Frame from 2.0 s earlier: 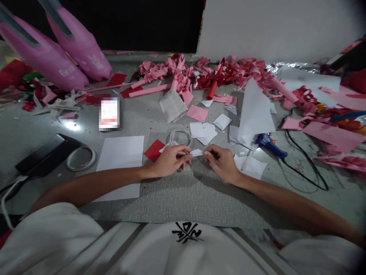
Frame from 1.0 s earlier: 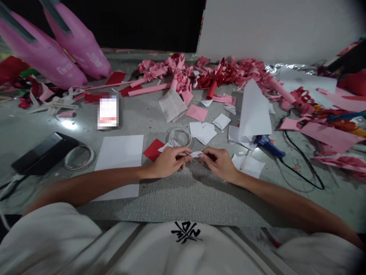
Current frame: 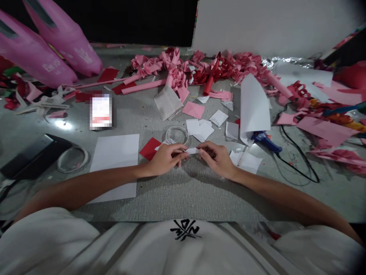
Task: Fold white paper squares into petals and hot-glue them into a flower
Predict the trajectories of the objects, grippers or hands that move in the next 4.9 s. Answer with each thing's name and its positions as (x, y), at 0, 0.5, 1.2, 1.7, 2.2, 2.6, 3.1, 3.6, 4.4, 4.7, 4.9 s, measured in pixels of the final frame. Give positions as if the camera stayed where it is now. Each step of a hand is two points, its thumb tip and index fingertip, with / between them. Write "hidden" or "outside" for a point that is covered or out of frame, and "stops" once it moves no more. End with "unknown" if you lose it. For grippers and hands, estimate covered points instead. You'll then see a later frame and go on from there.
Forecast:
folded white paper petal: (228, 105) (228, 105) (228, 105) (228, 105) (206, 113) (190, 145) (190, 148) hidden hidden hidden hidden
folded white paper petal: (203, 99) (203, 99) (203, 99) (203, 99) (203, 99) (203, 99) (203, 99) (203, 99) (199, 122) (198, 131) (197, 138)
left hand: (191, 154)/(189, 155) (190, 153)/(189, 156) (190, 155)/(188, 158) (190, 154)/(190, 153) (190, 157)/(191, 149) (191, 156)/(191, 145) (190, 156)/(186, 154) (189, 152)/(188, 148) (189, 152)/(185, 153) stops
right hand: (199, 151)/(197, 152) (201, 149)/(202, 155) (201, 153)/(202, 155) (223, 116)/(220, 111) (215, 113)/(212, 113) (201, 150)/(193, 148) (199, 153)/(191, 150) (196, 153)/(189, 153) (204, 100)/(197, 102) (211, 106)/(201, 94) (203, 138)/(193, 125)

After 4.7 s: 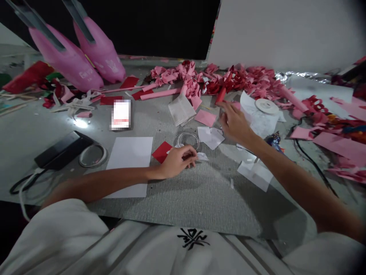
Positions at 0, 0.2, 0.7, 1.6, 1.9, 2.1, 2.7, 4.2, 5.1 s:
folded white paper petal: (210, 139) (209, 145) (214, 154) (205, 154) hidden hidden hidden hidden hidden
left hand: (201, 158)/(196, 158) (202, 159)/(196, 158) (198, 158)/(197, 158) (197, 160)/(198, 159) (196, 160)/(195, 159) (197, 159)/(195, 158) (200, 165)/(195, 163) (193, 152)/(189, 153) (196, 163)/(197, 159)
right hand: (223, 116)/(215, 104) (215, 145)/(206, 133) (221, 154)/(210, 151) (210, 164)/(204, 158) (210, 162)/(203, 159) (211, 162)/(204, 159) (211, 162)/(205, 161) (214, 161)/(209, 155) (206, 161)/(204, 160)

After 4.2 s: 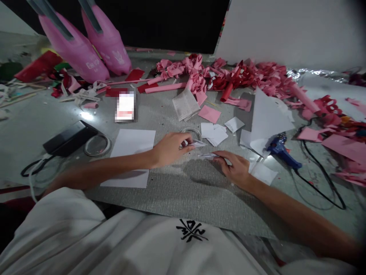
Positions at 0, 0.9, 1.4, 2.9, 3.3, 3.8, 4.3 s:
folded white paper petal: (175, 144) (175, 144) (175, 144) hidden hidden hidden (204, 147)
thin white tape roll: (190, 136) (190, 136) (190, 136) (190, 136) (187, 142) (188, 145) (190, 141)
left hand: (195, 148)/(191, 148) (197, 158)/(199, 155) (197, 156)/(198, 154) (181, 146)/(179, 142) (169, 149)/(178, 149) (182, 149)/(191, 145) (195, 150)/(198, 148)
right hand: (216, 157)/(211, 152) (208, 157)/(206, 156) (208, 158)/(209, 157) (209, 157)/(205, 155) (210, 156)/(205, 155) (212, 155)/(207, 154) (213, 159)/(208, 158)

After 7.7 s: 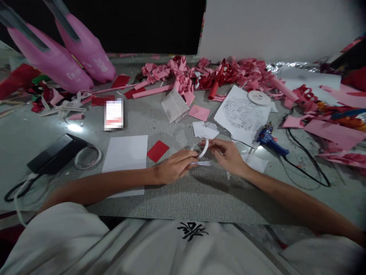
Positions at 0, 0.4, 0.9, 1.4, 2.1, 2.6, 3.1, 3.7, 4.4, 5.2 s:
folded white paper petal: (203, 163) (201, 170) (201, 162) (204, 168) (203, 168) (203, 170) (203, 173) (204, 173) (203, 167) (204, 166)
thin white tape roll: (200, 148) (201, 151) (195, 167) (195, 169) (197, 170) (197, 171) (197, 173) (197, 173) (197, 173) (200, 174)
left hand: (195, 167)/(201, 165) (195, 171)/(199, 170) (195, 163)/(197, 164) (196, 168)/(198, 169) (198, 168)/(196, 171) (198, 171)/(195, 173) (199, 172)/(193, 173) (199, 173)/(193, 173) (196, 169)/(193, 167) (197, 171)/(193, 169)
right hand: (210, 148)/(202, 147) (210, 145)/(208, 143) (212, 145)/(209, 148) (205, 165)/(199, 162) (212, 148)/(203, 153) (207, 164)/(197, 158) (213, 146)/(208, 146) (206, 159)/(200, 158) (204, 162)/(198, 163) (203, 160)/(202, 164)

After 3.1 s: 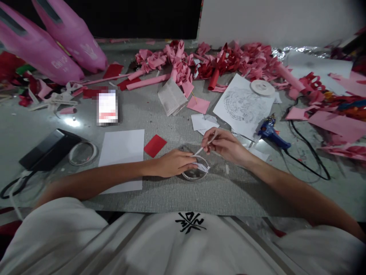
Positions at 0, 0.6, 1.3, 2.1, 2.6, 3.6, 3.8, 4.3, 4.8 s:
folded white paper petal: (202, 167) (202, 168) (201, 162) (202, 161) (202, 163) (201, 157) (193, 143) (197, 144) (194, 139)
thin white tape roll: (195, 168) (195, 168) (195, 168) (199, 168) (200, 170) (190, 151) stops
left hand: (197, 167)/(192, 168) (197, 168)/(192, 168) (195, 164)/(192, 162) (196, 166)/(191, 163) (194, 170)/(191, 169) (201, 158)/(205, 169) (194, 146)/(198, 154) (196, 147)/(196, 155) (193, 143)/(197, 148)
right hand: (212, 140)/(206, 140) (205, 153)/(199, 153) (202, 157)/(197, 157) (201, 155)/(200, 158) (202, 154)/(205, 158) unknown

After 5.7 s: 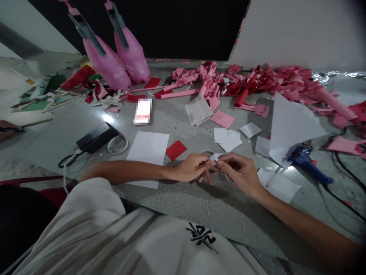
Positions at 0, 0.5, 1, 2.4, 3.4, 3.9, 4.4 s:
folded white paper petal: (215, 158) (216, 157) (218, 156) (216, 157) (218, 160) (219, 172) (218, 171)
left hand: (217, 163)/(217, 172) (218, 162)/(212, 173) (217, 161)/(210, 172) (213, 162)/(207, 173) (211, 160)/(211, 160) (207, 172)/(215, 173) (212, 172)/(218, 173)

